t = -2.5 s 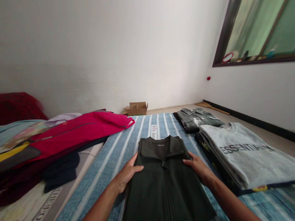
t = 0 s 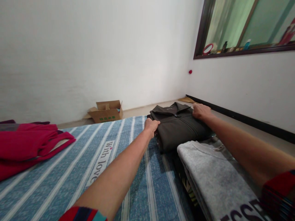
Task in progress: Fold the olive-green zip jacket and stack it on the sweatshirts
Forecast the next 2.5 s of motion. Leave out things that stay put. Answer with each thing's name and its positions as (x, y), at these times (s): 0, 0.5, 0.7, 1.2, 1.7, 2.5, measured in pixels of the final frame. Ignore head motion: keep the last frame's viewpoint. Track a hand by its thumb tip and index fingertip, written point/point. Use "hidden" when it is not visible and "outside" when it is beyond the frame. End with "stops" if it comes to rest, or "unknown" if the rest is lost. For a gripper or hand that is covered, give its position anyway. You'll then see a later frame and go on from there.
olive-green zip jacket: (180, 126) (179, 126) (178, 126) (185, 124) (191, 133) (191, 133)
left hand: (162, 121)/(159, 120) (158, 119)/(155, 111) (160, 122)/(163, 120) (177, 122)/(172, 122) (183, 134)/(179, 134) outside
right hand: (191, 112)/(192, 110) (182, 113)/(183, 112) (182, 115)/(185, 117) (186, 114)/(197, 116) (217, 167)/(208, 152) unknown

